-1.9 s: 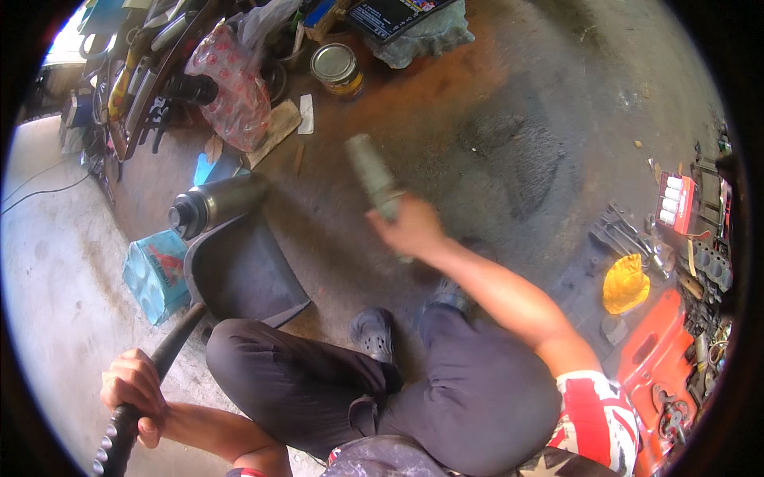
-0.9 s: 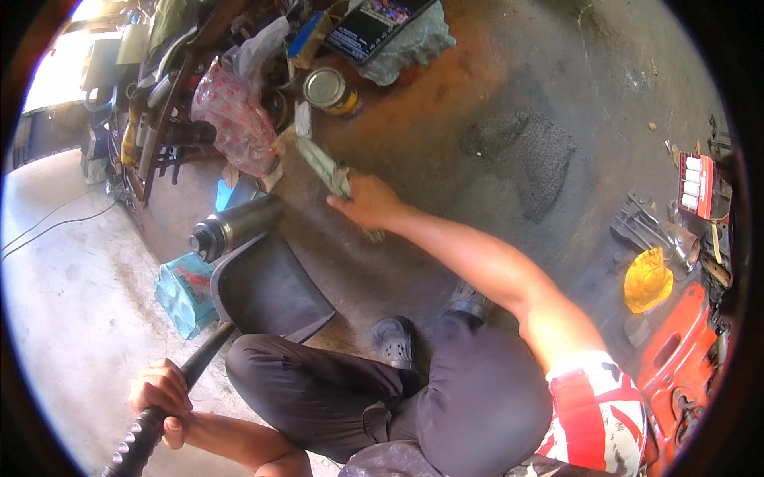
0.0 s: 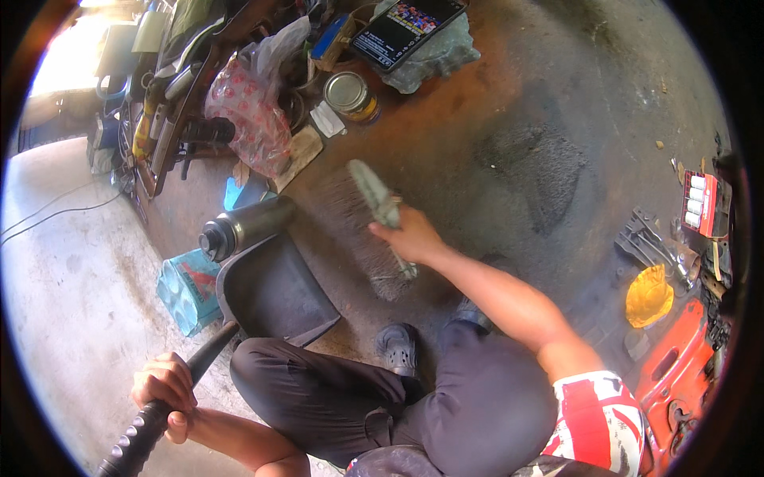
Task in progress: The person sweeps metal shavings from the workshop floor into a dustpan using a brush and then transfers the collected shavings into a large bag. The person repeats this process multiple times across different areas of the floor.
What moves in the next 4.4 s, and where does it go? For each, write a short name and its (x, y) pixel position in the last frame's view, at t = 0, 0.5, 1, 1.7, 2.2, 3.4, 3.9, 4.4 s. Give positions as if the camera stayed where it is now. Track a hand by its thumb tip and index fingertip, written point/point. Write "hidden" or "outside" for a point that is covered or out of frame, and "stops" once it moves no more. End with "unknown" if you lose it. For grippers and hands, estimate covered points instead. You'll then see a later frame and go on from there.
pale green hand brush: (380, 209) (436, 183) (504, 171) (561, 168) (531, 141) (561, 124) (569, 186) (572, 157)
black long-handled dustpan: (275, 292) (277, 298) (351, 274) (376, 240) (471, 214) (558, 216) (560, 238) (560, 245)
left hand: (180, 418)/(176, 402) (193, 437)/(183, 415) (205, 471)/(198, 445) (177, 461)/(174, 430) (207, 443)/(191, 397) (377, 297)/(329, 292) (379, 337)/(341, 319) (376, 331)/(334, 322)
right hand: (374, 225)/(388, 209) (419, 197)/(434, 189) (483, 185)/(499, 182) (544, 182)/(553, 179) (543, 141)/(533, 133) (572, 141)/(567, 125) (563, 205)/(574, 199) (565, 179)/(578, 175)

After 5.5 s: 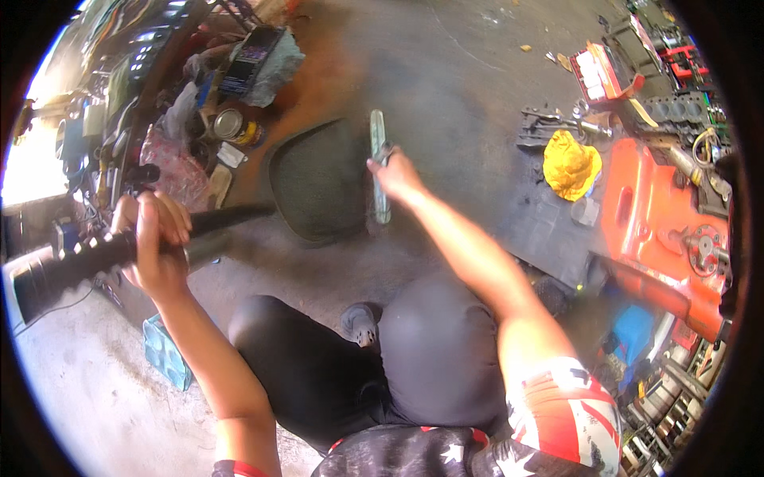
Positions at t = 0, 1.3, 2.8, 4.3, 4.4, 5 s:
pale green hand brush: (380, 165) (363, 225) (313, 257) (301, 322) (303, 323) (401, 304)
black long-handled dustpan: (320, 185) (259, 271) (242, 311) (209, 375) (204, 379) (172, 475)
left hand: (146, 202)/(150, 233) (163, 362)/(165, 366) (165, 383)/(161, 387) (196, 437)/(192, 440) (195, 436)/(191, 439) outside
right hand: (369, 162)/(388, 156) (334, 246)/(352, 231) (283, 280)/(304, 269) (252, 367)/(266, 346) (251, 374)/(265, 350) outside/(320, 442)

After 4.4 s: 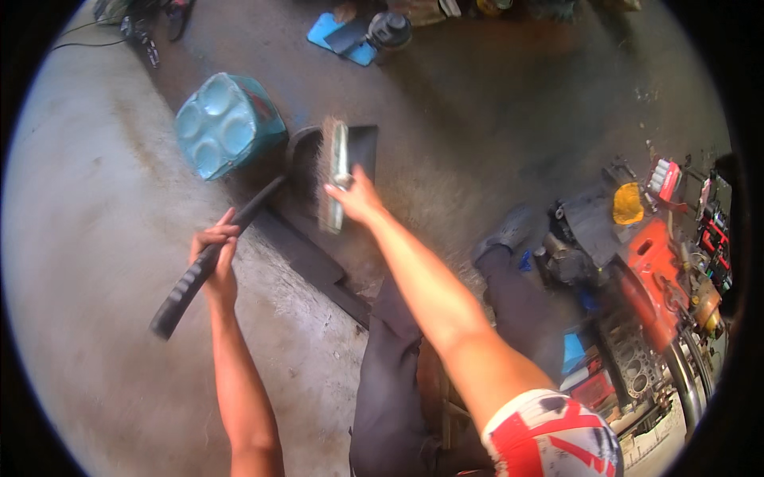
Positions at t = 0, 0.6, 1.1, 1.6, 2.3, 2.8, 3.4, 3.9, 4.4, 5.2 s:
pale green hand brush: (333, 175) (506, 282) (585, 319) (641, 237) hidden (145, 47) stops
black long-handled dustpan: (310, 165) (247, 299) (244, 386) (213, 411) (98, 375) hidden hidden hidden hidden hidden
left hand: (232, 240)/(225, 243) (162, 394)/(158, 395) (137, 459)/(139, 456) outside (110, 410)/(119, 418) unknown
right hand: (332, 189)/(356, 172) (490, 326)/(530, 262) (585, 345)/(588, 303) (639, 263)/(637, 237) unknown

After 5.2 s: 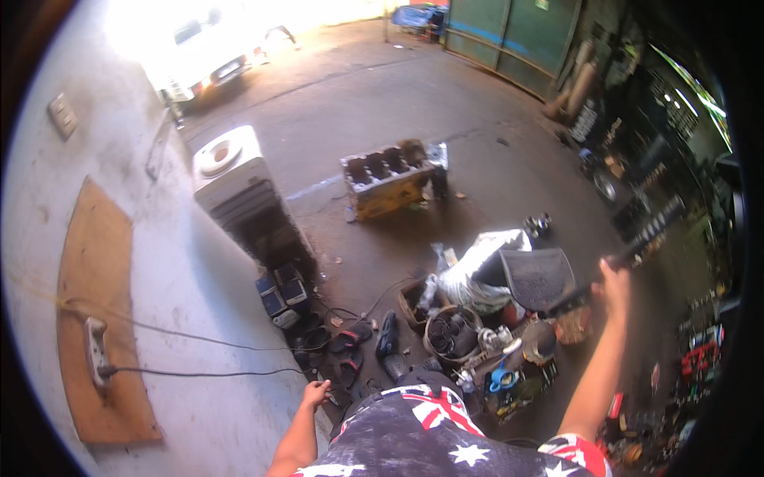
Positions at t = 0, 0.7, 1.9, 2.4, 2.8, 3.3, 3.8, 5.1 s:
black long-handled dustpan: (538, 279) (557, 263) (527, 265) (527, 257) (542, 243) (610, 336) outside outside
left hand: (329, 381)/(327, 384) (324, 387)/(322, 392) (314, 402)/(311, 407) (320, 414)/(318, 419) (323, 403)/(320, 406) (409, 364)/(409, 350) (495, 344)/(504, 335) (500, 296)/(497, 303)
right hand: (604, 259)/(607, 259) (606, 228)/(612, 228) (539, 210)/(539, 210) (520, 197)/(519, 197) (560, 188)/(567, 188) (683, 401)/(681, 398) outside outside

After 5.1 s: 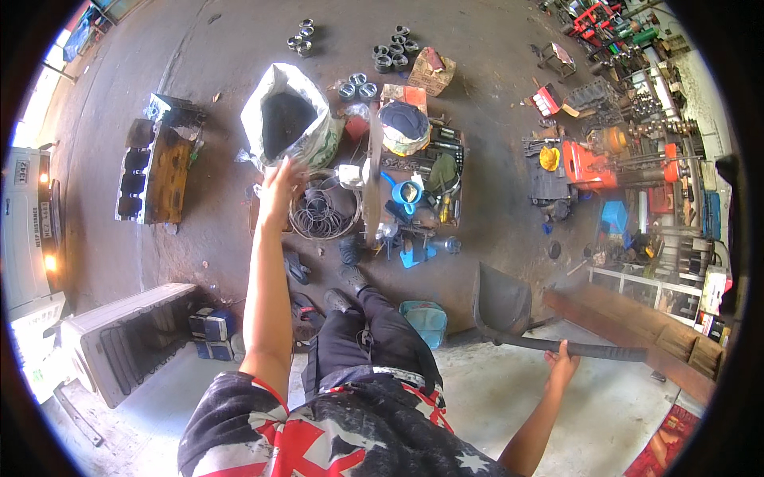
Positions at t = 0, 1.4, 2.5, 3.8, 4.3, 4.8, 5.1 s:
black long-handled dustpan: (503, 305) (485, 326) (553, 301) (470, 472) (368, 387) (358, 356) (337, 363)
left hand: (288, 162)/(299, 166) (353, 349)/(352, 347) (429, 320)/(421, 303) outside (360, 407)/(349, 414) (345, 381)/(338, 383) (330, 392)/(324, 393)
right hand: (565, 341)/(570, 341) (541, 343)/(548, 341) (584, 328)/(587, 329) (527, 316)/(527, 294) (502, 288)/(504, 271) (494, 283)/(498, 268) (493, 295)/(497, 281)

